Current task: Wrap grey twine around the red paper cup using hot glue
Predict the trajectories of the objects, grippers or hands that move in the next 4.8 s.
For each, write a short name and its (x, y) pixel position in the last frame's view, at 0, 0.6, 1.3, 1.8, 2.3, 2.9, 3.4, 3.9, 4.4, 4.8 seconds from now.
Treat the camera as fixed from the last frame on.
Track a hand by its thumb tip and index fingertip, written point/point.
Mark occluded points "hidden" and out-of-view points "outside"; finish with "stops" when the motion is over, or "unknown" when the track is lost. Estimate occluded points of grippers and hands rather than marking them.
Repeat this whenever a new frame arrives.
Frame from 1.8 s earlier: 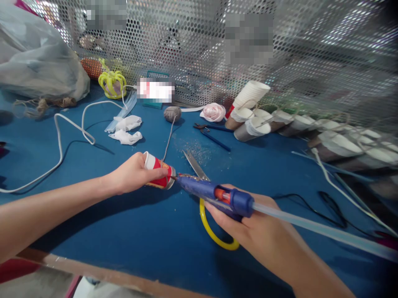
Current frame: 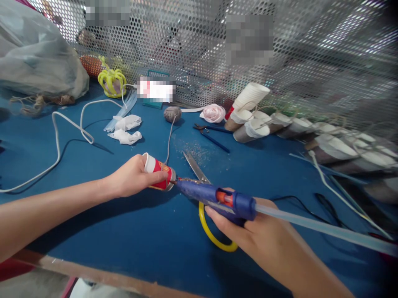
blue hot glue gun: (218, 197) (218, 189) (212, 180) (211, 179) (214, 184) (218, 189) (218, 198) (213, 202) (219, 190) (213, 182)
left hand: (170, 175)/(170, 182) (170, 177)/(166, 187) (168, 179)/(155, 189) (168, 179)/(159, 189) (168, 179)/(159, 189) (168, 178)/(165, 187) (171, 177)/(170, 182) (171, 174)/(168, 184) (168, 180)/(167, 187) (168, 183)/(160, 193)
right hand: (212, 205)/(211, 213) (213, 198)/(211, 214) (208, 189)/(200, 190) (215, 191)/(205, 191) unknown

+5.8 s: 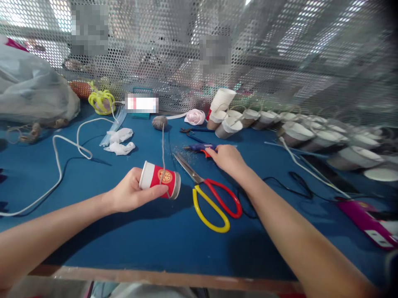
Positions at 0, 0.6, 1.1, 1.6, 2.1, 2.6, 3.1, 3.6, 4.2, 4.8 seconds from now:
red paper cup: (160, 180) (162, 183) (159, 186) (163, 188) (163, 188) (163, 188) (161, 187) (158, 184) (144, 156) (149, 163)
grey twine strand: (163, 152) (177, 165) (183, 165) (181, 166) (179, 168) (171, 162) (169, 161) (170, 160) (169, 150) (168, 146)
left hand: (166, 188)/(159, 197) (169, 189)/(166, 194) (170, 182)/(165, 188) (171, 192)/(168, 197) (169, 196)/(159, 206) (166, 200)/(152, 209) (163, 199)/(147, 208) (163, 188)/(158, 194) (141, 143)/(146, 144) (152, 154)/(155, 155)
right hand: (203, 147)/(204, 150) (172, 154)/(176, 158) (183, 147)/(187, 153) (178, 151)/(184, 157) (174, 156)/(180, 163) (170, 164)/(176, 170) (164, 170)/(172, 175) (161, 169)/(171, 176) (176, 217)/(182, 222) (167, 184)/(168, 179)

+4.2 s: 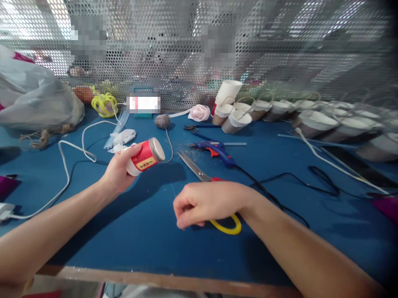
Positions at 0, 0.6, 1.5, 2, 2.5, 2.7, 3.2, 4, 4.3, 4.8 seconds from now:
red paper cup: (146, 156) (151, 164) (153, 167) (158, 165) (167, 175) (161, 180) (165, 184) (163, 181) (159, 177) (159, 178)
blue hot glue gun: (215, 148) (215, 148) (215, 148) (215, 148) (215, 148) (215, 148) (215, 148) (215, 148) (211, 148) (219, 138)
grey twine strand: (171, 149) (169, 145) (168, 142) (169, 143) (172, 149) (171, 151) (169, 148) (162, 152) stops
left hand: (142, 144)/(147, 144) (153, 155)/(156, 155) (158, 164)/(159, 166) (156, 159)/(160, 177) (169, 180)/(173, 183) (164, 164)/(168, 174) (173, 184)/(170, 189) (170, 175)/(168, 183) (165, 168)/(163, 177) (163, 167)/(160, 180)
right hand: (181, 218)/(188, 224) (171, 185)/(172, 180) (189, 157)/(174, 150) (187, 160)/(193, 167) (182, 169)/(186, 176) (179, 178)/(184, 186) (183, 173)/(165, 171) (199, 147)/(204, 154) (215, 153)/(217, 151) (213, 155)/(213, 151)

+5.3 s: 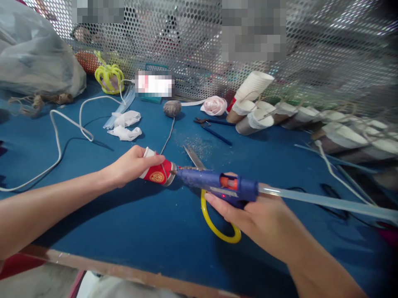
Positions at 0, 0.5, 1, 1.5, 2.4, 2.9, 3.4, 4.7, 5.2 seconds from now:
blue hot glue gun: (220, 183) (219, 191) (218, 191) (214, 197) (218, 188) (220, 188) (219, 182) (223, 181) (220, 173)
left hand: (166, 157)/(163, 169) (167, 157)/(163, 169) (166, 156)/(161, 170) (167, 156)/(159, 171) (168, 157)/(163, 169) (167, 158)/(163, 170) (167, 159)/(163, 171) (169, 163)/(162, 179) (170, 168)/(162, 185)
right hand: (210, 193)/(210, 199) (209, 199)/(212, 202) (209, 199)/(209, 199) (208, 202)/(210, 203) (208, 199)/(214, 203) (210, 198)/(212, 202) (222, 189)/(205, 195) (217, 193)/(213, 204) (209, 184)/(230, 212)

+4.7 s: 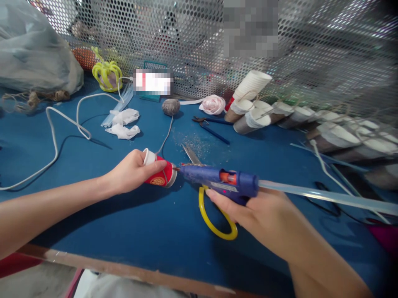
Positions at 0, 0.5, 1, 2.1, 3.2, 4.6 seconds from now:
blue hot glue gun: (221, 180) (219, 172) (218, 170) (226, 181) (226, 176) (258, 139)
left hand: (167, 162)/(161, 178) (168, 166)/(160, 184) (168, 167)/(161, 183) (168, 165)/(160, 183) (167, 168)/(165, 183) (170, 167)/(170, 180)
right hand: (215, 192)/(211, 202) (207, 182)/(228, 210) (205, 180)/(221, 204) (215, 194)/(240, 227) (212, 186)/(242, 216) (234, 148)/(234, 157)

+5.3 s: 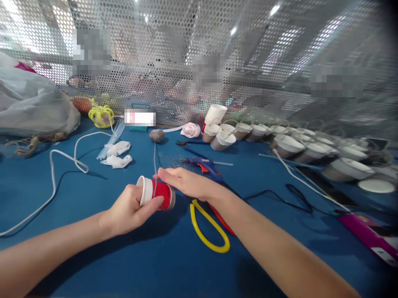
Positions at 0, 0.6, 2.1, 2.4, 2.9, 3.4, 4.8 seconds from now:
red paper cup: (157, 194) (156, 196) (158, 199) (156, 198) (153, 184) (153, 183) (154, 190)
grey twine strand: (155, 166) (177, 174) (164, 170) (160, 172) (153, 162) (150, 158) (146, 160)
left hand: (162, 199)/(156, 214) (163, 188)/(160, 199) (161, 207)/(149, 224) (161, 195)/(151, 213) (158, 188)/(160, 194) (154, 175)/(160, 183) (161, 182)/(162, 194)

